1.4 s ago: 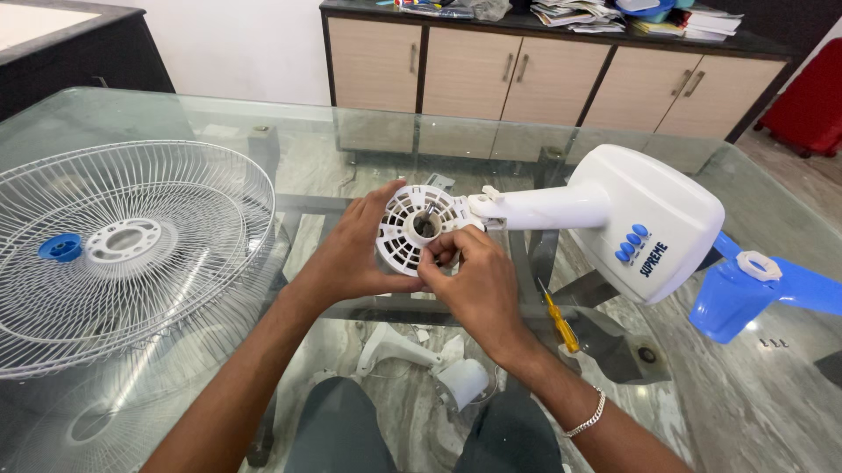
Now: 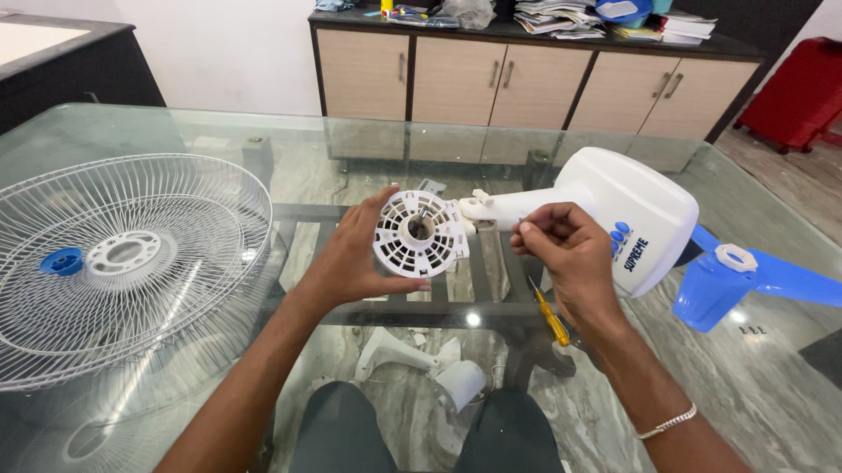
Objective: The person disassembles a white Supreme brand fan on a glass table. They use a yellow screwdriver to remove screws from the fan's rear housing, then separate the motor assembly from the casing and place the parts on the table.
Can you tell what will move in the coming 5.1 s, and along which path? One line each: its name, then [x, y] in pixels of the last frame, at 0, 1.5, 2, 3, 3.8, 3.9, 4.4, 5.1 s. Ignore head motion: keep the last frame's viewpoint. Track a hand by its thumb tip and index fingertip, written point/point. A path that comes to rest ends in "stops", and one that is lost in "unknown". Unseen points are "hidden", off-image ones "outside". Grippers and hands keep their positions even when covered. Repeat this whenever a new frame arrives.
small metal screw: [521, 219] [791, 331] [775, 332] stops
left hand: [426, 291]/[394, 187] [414, 289]/[385, 188] [413, 290]/[382, 188] [411, 288]/[379, 190] [415, 298]/[381, 181] [417, 289]/[384, 182] [413, 281]/[390, 187] [418, 299]/[375, 181]
right hand: [527, 228]/[529, 221] [779, 339]/[784, 333] [772, 339]/[778, 333] [643, 218]/[649, 201] [442, 276]/[451, 182] [439, 278]/[442, 184] [435, 264]/[444, 196] [445, 268]/[438, 197]

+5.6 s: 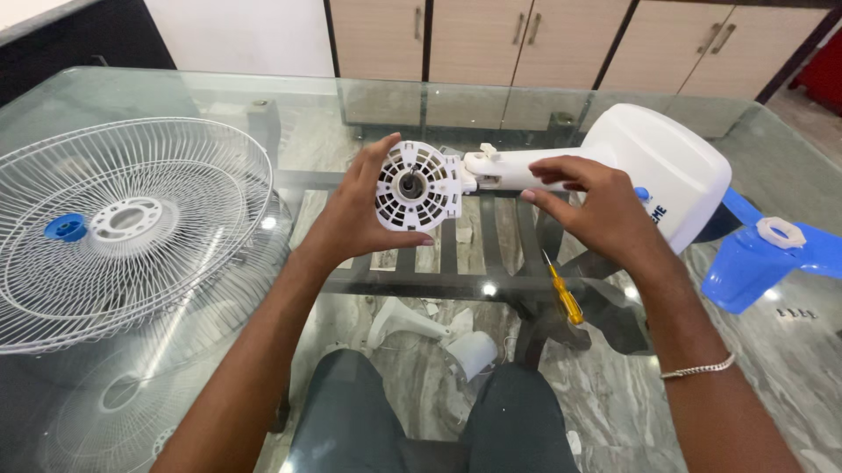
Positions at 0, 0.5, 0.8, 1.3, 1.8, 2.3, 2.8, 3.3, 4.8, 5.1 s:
white Supreme fan body: [553, 168] [555, 165] [554, 168] [559, 165] [554, 163] [543, 166] [555, 172] [556, 168] [544, 168] [538, 158]
yellow screwdriver: [563, 292] [567, 295] [565, 260] [625, 192] [583, 173] [559, 76] [508, 126] [481, 139] [511, 126] [519, 126]
left hand: [432, 248]/[396, 136] [421, 261]/[397, 131] [427, 250]/[396, 132] [429, 240]/[399, 133] [431, 239]/[406, 138] [430, 249]/[403, 150] [431, 260]/[394, 148] [425, 252]/[399, 140] [413, 233]/[395, 130] [399, 188]/[379, 113]
right hand: [526, 198]/[533, 167] [552, 288]/[571, 268] [559, 266]/[565, 254] [626, 194]/[619, 182] [582, 182]/[569, 176] [572, 74]/[551, 78] [508, 125]/[506, 127] [476, 153]/[485, 124] [515, 124]/[527, 121] [521, 122]/[529, 120]

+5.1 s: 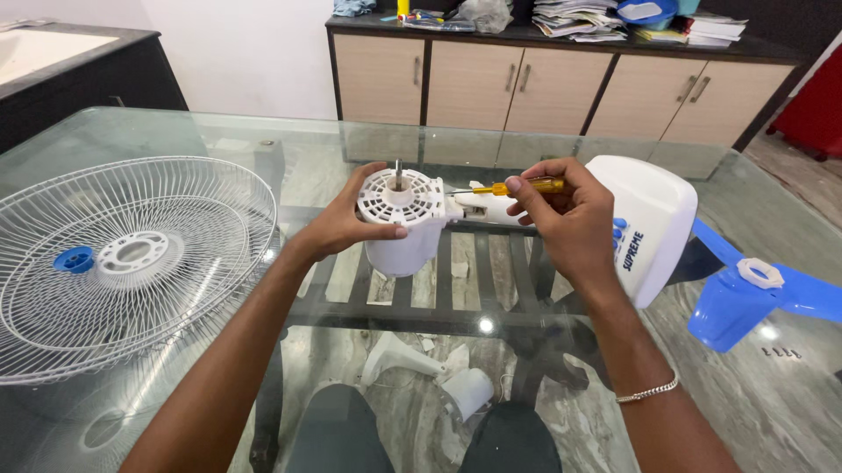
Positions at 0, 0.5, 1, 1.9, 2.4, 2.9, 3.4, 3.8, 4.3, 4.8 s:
white Supreme fan body: [533, 210] [526, 206] [526, 205] [519, 194] [514, 205] [515, 207] [520, 205] [527, 207] [523, 212] [535, 224]
yellow screwdriver: [513, 188] [526, 186] [587, 168] [628, 215] [645, 193] [652, 197] [673, 173] [652, 185] [548, 217] [530, 226]
left hand: [400, 236]/[382, 166] [389, 206]/[346, 158] [497, 248]/[493, 203] [498, 211]/[502, 166] [418, 195]/[384, 138] [405, 212]/[348, 166] [414, 233]/[354, 169] [410, 209]/[357, 154] [393, 228]/[384, 176] [414, 273]/[393, 182]
right hand: [516, 181]/[523, 178] [529, 178]/[537, 176] [586, 151]/[595, 161] [598, 237]/[644, 143] [599, 194]/[648, 149] [607, 209]/[652, 163] [630, 179]/[669, 167] [627, 145]/[590, 176] [539, 170]/[495, 202] [593, 168]/[515, 213]

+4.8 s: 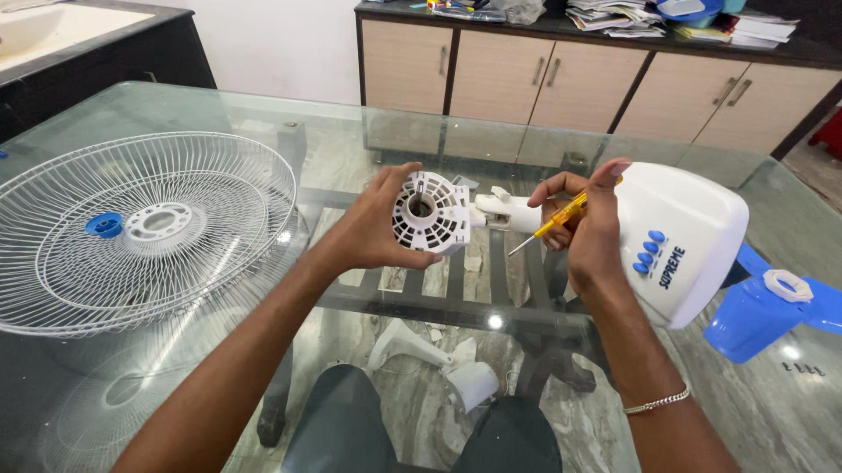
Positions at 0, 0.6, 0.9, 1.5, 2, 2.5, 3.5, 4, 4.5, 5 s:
white Supreme fan body: [559, 219] [569, 220] [571, 220] [568, 217] [573, 208] [574, 206] [572, 203] [568, 203] stops
yellow screwdriver: [555, 221] [528, 202] [512, 203] [504, 170] [502, 188] [496, 195] [473, 201] [460, 194] [457, 189] [447, 189]
left hand: [431, 260]/[416, 167] [450, 291]/[415, 182] [447, 298]/[420, 190] [433, 286]/[424, 178] [432, 289]/[431, 174] [428, 291]/[434, 182] stops
right hand: [628, 164]/[540, 207] [510, 186]/[509, 194] [493, 199]/[490, 190] [498, 169]/[498, 162] [494, 194]/[494, 179] [491, 203]/[491, 184] [480, 217]/[482, 193] [466, 210]/[489, 210] [457, 196]/[474, 185] [464, 184]/[470, 181]

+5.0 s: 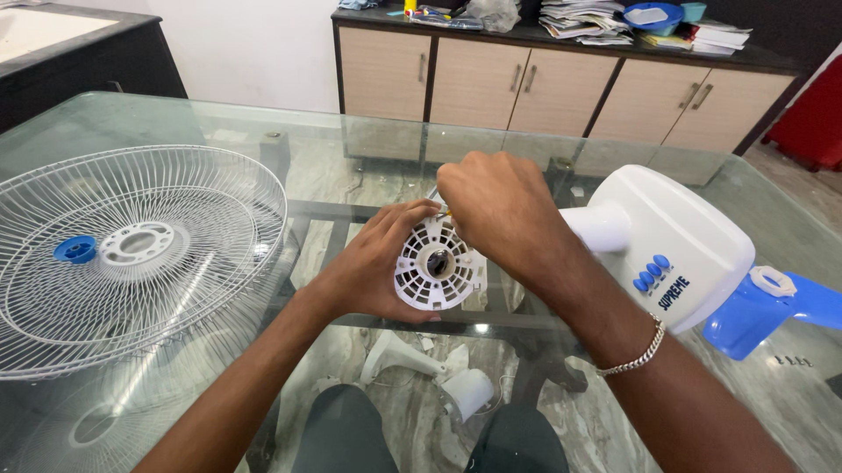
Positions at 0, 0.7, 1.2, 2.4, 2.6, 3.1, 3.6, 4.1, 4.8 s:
yellow screwdriver: [449, 213] [474, 215] [471, 213] [504, 188] [488, 211] [495, 218] [461, 224] [500, 218] [503, 213]
left hand: [435, 315]/[433, 211] [435, 320]/[434, 208] [437, 323]/[434, 208] [435, 327]/[435, 210] stops
right hand: [466, 207]/[473, 204] [484, 215]/[476, 208] [481, 222]/[474, 205] [489, 193]/[487, 195] [486, 210]/[495, 203] [471, 226]/[490, 221] [459, 230]/[476, 220] [465, 227]/[486, 220] [483, 225]/[498, 215]

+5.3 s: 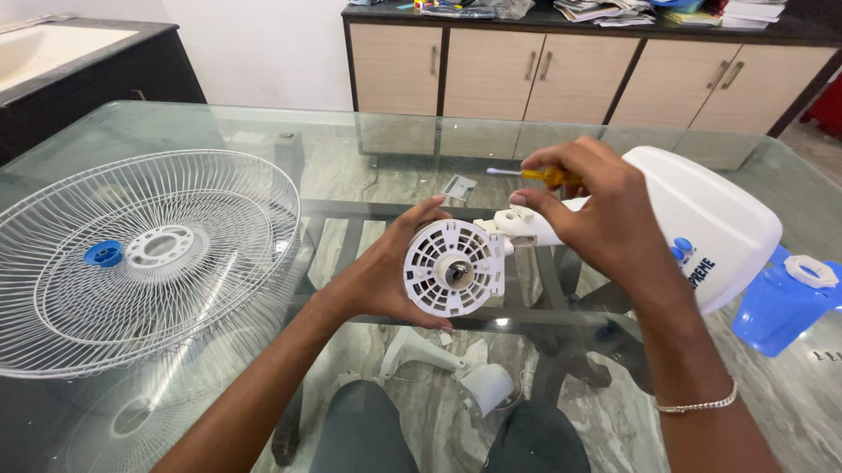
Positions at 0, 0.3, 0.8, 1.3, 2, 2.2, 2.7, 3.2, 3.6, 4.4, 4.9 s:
yellow screwdriver: [542, 175] [511, 215] [498, 221] [484, 213] [471, 178] [474, 184] [520, 174] [560, 246] [517, 253] [526, 263] [508, 286]
left hand: [443, 333]/[437, 196] [443, 328]/[434, 198] [443, 326]/[426, 194] [450, 316]/[438, 213] [450, 321]/[434, 221] [450, 319]/[432, 217] [450, 318]/[436, 215] [449, 321]/[434, 217] [443, 312]/[416, 209] [444, 314]/[420, 203] [443, 306]/[418, 202]
right hand: [511, 197]/[526, 164] [479, 202]/[473, 193] [472, 212]/[447, 209] [450, 203]/[451, 210] [440, 187]/[444, 208] [445, 194]/[450, 204] [481, 175]/[471, 183] [517, 228]/[500, 231] [481, 259]/[500, 221] [516, 271]/[519, 258] [502, 299]/[502, 281]

